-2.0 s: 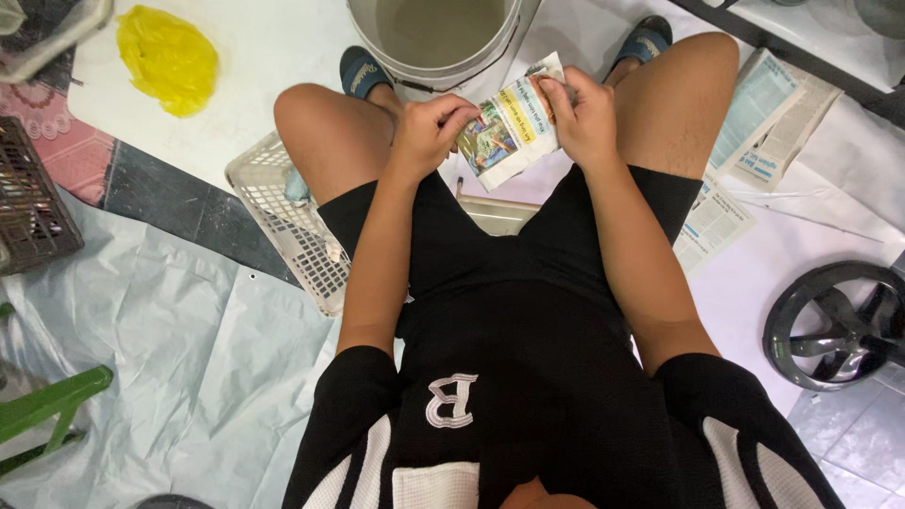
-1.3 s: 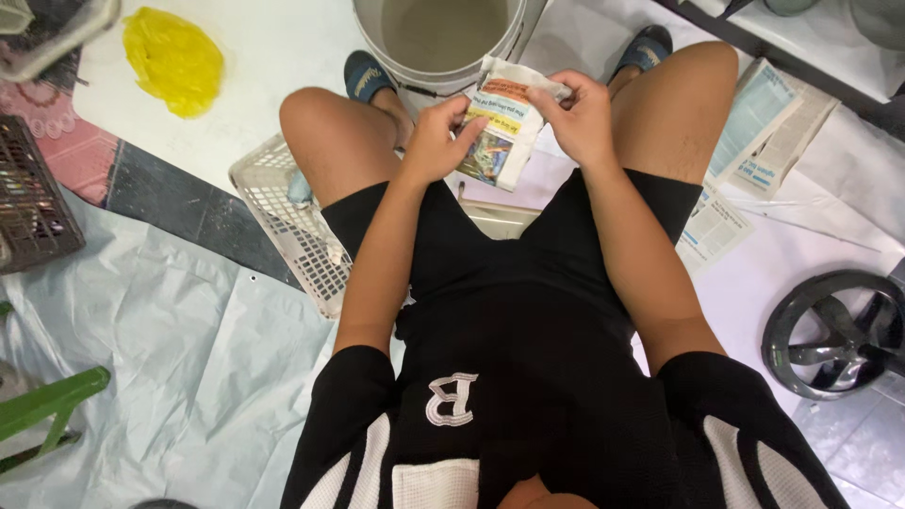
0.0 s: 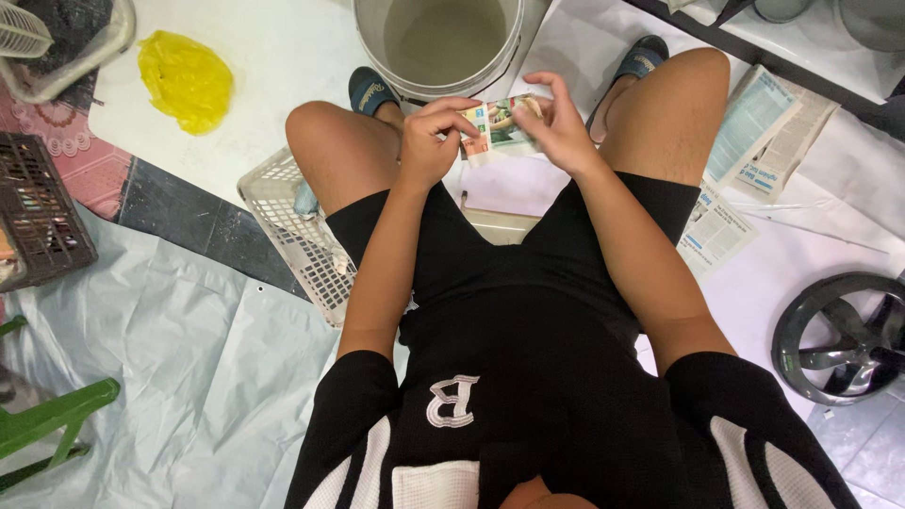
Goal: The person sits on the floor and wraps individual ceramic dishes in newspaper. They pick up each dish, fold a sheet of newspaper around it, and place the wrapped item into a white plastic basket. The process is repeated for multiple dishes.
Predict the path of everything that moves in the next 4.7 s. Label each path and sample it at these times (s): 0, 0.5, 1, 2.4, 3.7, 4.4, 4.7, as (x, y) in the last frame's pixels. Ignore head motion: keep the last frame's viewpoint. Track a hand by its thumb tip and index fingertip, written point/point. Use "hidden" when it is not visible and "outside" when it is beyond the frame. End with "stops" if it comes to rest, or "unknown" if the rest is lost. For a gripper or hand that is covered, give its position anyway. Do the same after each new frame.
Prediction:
colorful printed newspaper piece: (501, 127) (494, 141) (502, 154) (502, 122) hidden hidden hidden
left hand: (457, 128)/(474, 127) (486, 125)/(483, 114) (500, 147)/(501, 137) (484, 104)/(485, 97) (582, 113)/(583, 59) (580, 111)/(585, 60) (556, 104)/(556, 56)
right hand: (520, 112)/(523, 92) (508, 114)/(508, 100) (508, 120)/(509, 105) (513, 117)/(512, 94) unknown

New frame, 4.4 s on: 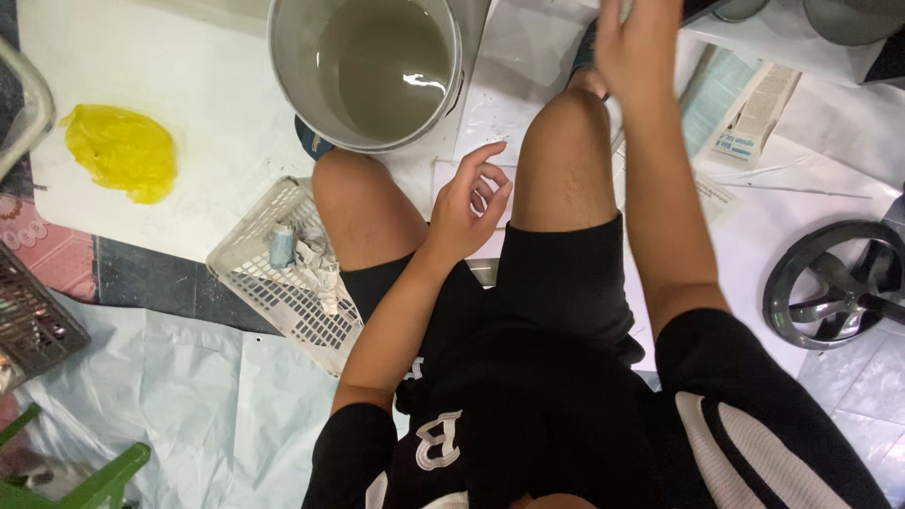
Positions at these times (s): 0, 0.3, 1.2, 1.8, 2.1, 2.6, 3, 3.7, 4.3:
crumpled black-and-white newspaper sheet: (322, 279) (322, 279) (322, 279) (322, 279) (322, 279) (322, 279) (317, 276) (331, 284) (296, 277)
left hand: (506, 191)/(500, 145) (479, 191)/(468, 149) (483, 183)/(477, 142) (461, 191)/(451, 153) (317, 254)/(298, 232) (261, 319)/(247, 315) (310, 275)/(284, 274) (313, 276)/(298, 269) (248, 300)/(252, 279)
right hand: outside (496, 125)/(488, 84) unknown

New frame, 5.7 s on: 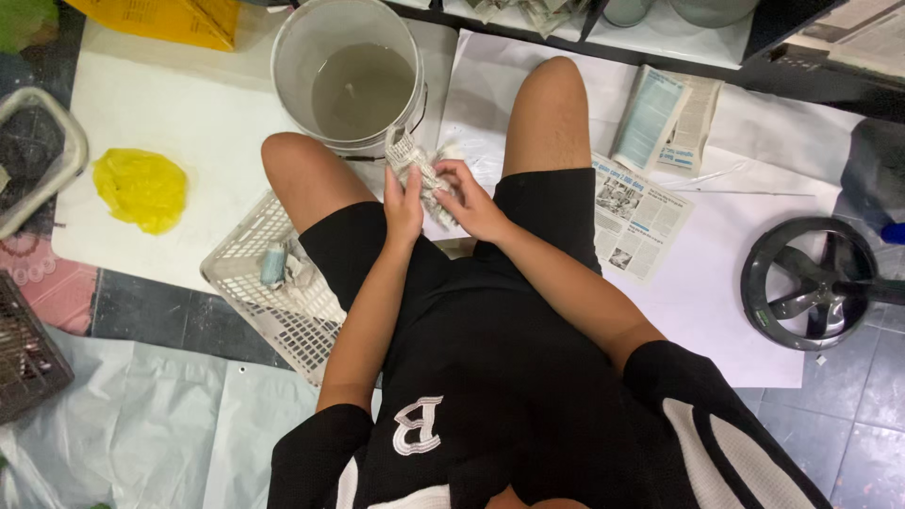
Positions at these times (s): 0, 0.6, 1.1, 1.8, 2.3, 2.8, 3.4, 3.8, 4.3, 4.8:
crumpled black-and-white newspaper sheet: (421, 175) (413, 160) (417, 167) (432, 176) (457, 199) (506, 232) (472, 202) (442, 187) (427, 142) (426, 131)
small clear glass: hidden hidden hidden (458, 164) (655, 42) (647, 9) outside hidden hidden hidden
left hand: (412, 168)/(411, 149) (395, 158)/(402, 143) (385, 156)/(410, 151) (410, 158)/(424, 164) (448, 164)/(465, 175) (503, 195)/(521, 202) (451, 162)/(472, 166) (420, 136)/(449, 140) (386, 158)/(386, 149) (381, 153)/(382, 147)
right hand: (434, 195)/(432, 171) (438, 175)/(436, 165) (438, 176)/(430, 172) (465, 153)/(449, 153) (642, 33)/(650, 34) (651, 4)/outside (644, 12)/outside (474, 160)/(476, 97) (433, 141)/(438, 130) (432, 126)/(435, 122)

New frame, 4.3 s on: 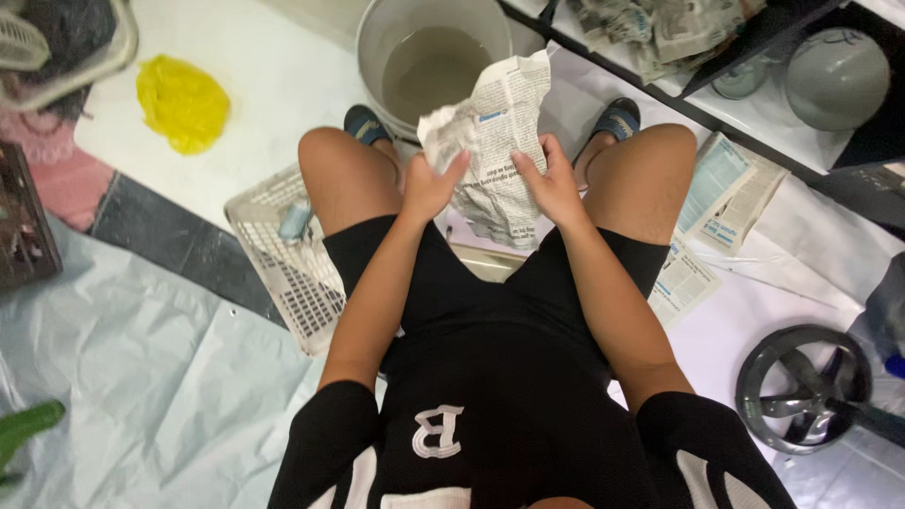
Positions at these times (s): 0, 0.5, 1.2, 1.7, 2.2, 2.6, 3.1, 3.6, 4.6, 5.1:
crumpled black-and-white newspaper sheet: (492, 148) (493, 138) (508, 178) (506, 175) (505, 189) (521, 171) (507, 143) (493, 147) (506, 180) (504, 176)
left hand: (462, 156)/(461, 146) (460, 151)/(461, 144) (459, 170)/(462, 173) (432, 152)/(450, 131) (488, 170)/(484, 165) (471, 159)/(467, 148) (490, 168)/(489, 158) (485, 158)/(488, 151) (469, 170)/(473, 166) (462, 173)/(474, 171)
right hand: (516, 153)/(522, 144) (520, 139)/(522, 135) (542, 155)/(538, 155) (531, 149)/(545, 116) (536, 147)/(532, 143) (557, 134)/(557, 127) (544, 150)/(581, 102) (519, 159)/(517, 135) (525, 168)/(529, 158) (523, 168)/(532, 139)

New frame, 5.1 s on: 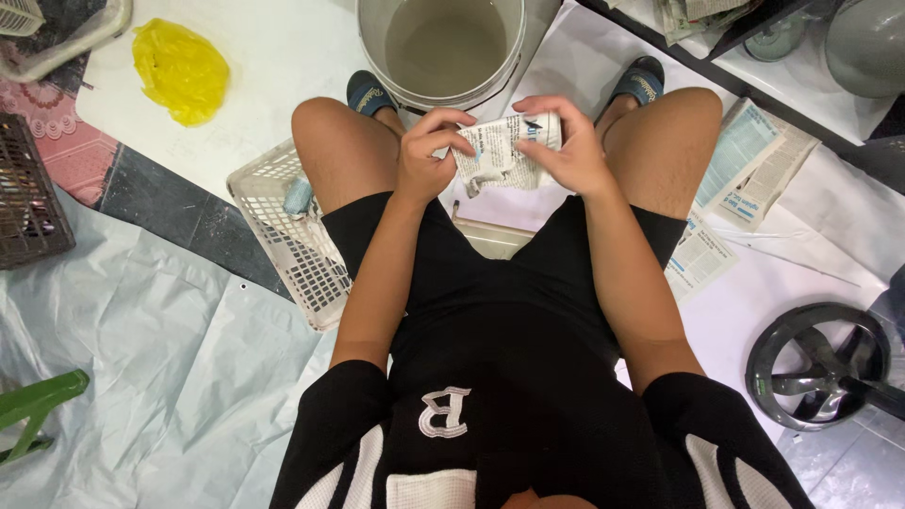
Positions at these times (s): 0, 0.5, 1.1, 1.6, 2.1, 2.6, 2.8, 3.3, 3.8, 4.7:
crumpled black-and-white newspaper sheet: (503, 151) (499, 156) (515, 162) (497, 155) (506, 131) (509, 155) (511, 158) (505, 144) (503, 176) (501, 143)
left hand: (459, 148)/(471, 146) (487, 143)/(484, 134) (466, 139)/(471, 129) (486, 150)/(480, 149) (486, 142)/(484, 135) (473, 144)/(484, 147) (470, 149)/(485, 157) (478, 132)/(484, 126) (494, 142)/(491, 120) (473, 146)/(495, 142)
right hand: (523, 142)/(532, 110) (513, 138)/(514, 119) (543, 123)/(542, 120) (522, 143)/(525, 140) (511, 132)/(513, 115) (521, 149)/(518, 149) (528, 143)/(516, 152) (509, 146)/(518, 111) (506, 151)/(504, 151) (529, 140)/(516, 128)

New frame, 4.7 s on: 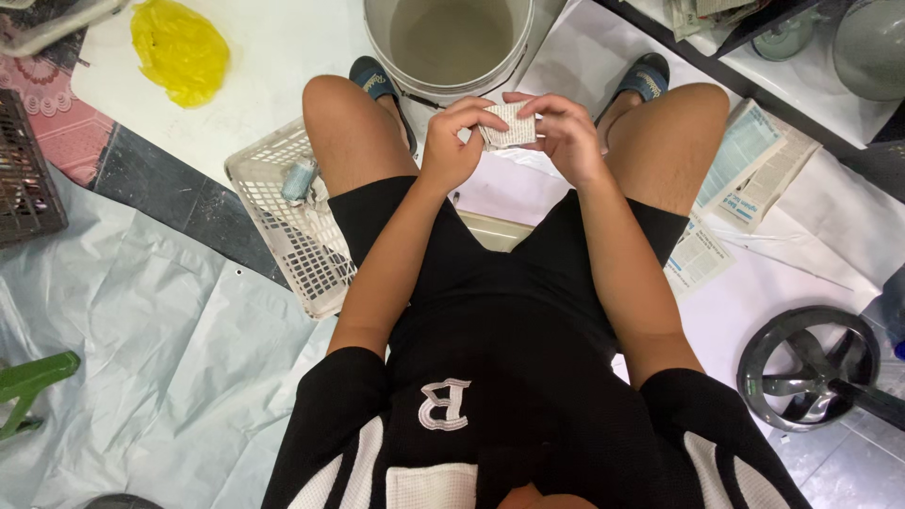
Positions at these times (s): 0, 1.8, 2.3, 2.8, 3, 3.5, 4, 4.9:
small newspaper-wrapped bundle: hidden (320, 190) (320, 190) (320, 190) (320, 190) (320, 190) (320, 190) (343, 189)
left hand: (479, 129)/(503, 125) (588, 129)/(599, 78) (586, 134)/(598, 96) (560, 114)/(569, 83) (493, 113)/(496, 87) (283, 206)/(276, 194) (340, 200)/(312, 186) (371, 207)/(342, 193)

